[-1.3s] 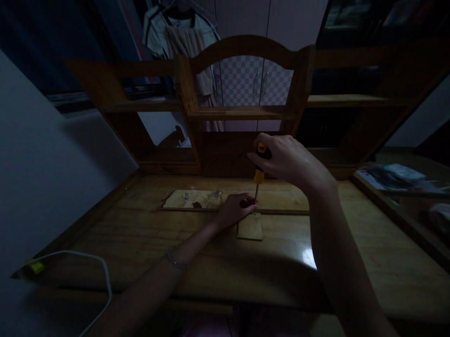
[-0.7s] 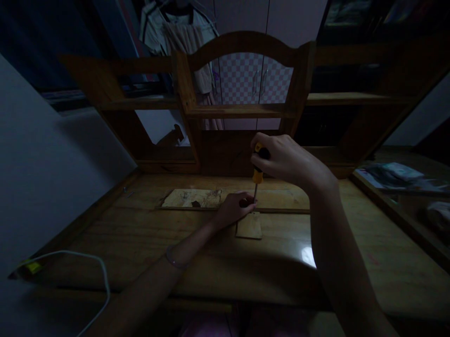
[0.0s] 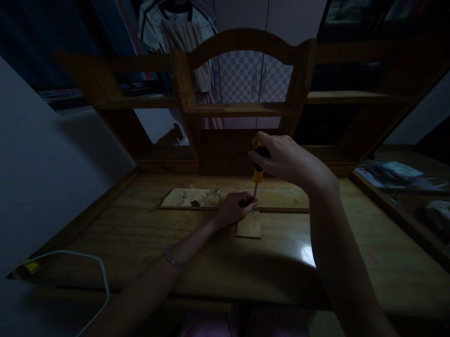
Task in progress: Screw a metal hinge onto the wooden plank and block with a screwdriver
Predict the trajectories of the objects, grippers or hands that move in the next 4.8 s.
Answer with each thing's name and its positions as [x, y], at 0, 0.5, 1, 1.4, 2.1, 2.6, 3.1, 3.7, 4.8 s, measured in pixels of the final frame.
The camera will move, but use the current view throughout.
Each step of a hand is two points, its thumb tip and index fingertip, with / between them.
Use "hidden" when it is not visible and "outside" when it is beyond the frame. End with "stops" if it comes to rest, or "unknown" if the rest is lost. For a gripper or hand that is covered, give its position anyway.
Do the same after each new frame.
left hand: [256, 204]/[258, 202] [255, 201]/[258, 202] [246, 191]/[246, 193] [249, 199]/[251, 196] [256, 210]/[252, 204] [257, 210]/[252, 204] [256, 209]/[252, 205] [256, 210]/[252, 205] [257, 213]/[251, 203]

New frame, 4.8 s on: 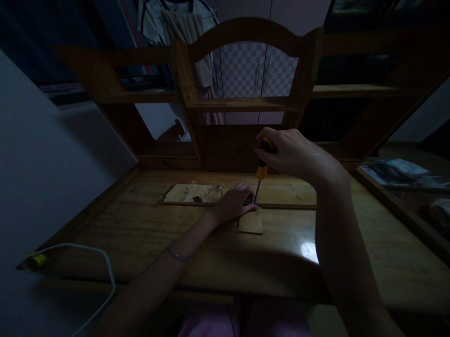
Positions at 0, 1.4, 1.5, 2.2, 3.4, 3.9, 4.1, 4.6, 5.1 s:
left hand: [259, 209]/[253, 200] [260, 209]/[252, 200] [260, 209]/[253, 200] [260, 210]/[250, 200] [261, 210]/[251, 200] [250, 210]/[248, 187] [249, 209]/[248, 186] [243, 209]/[244, 185] [244, 209]/[245, 187]

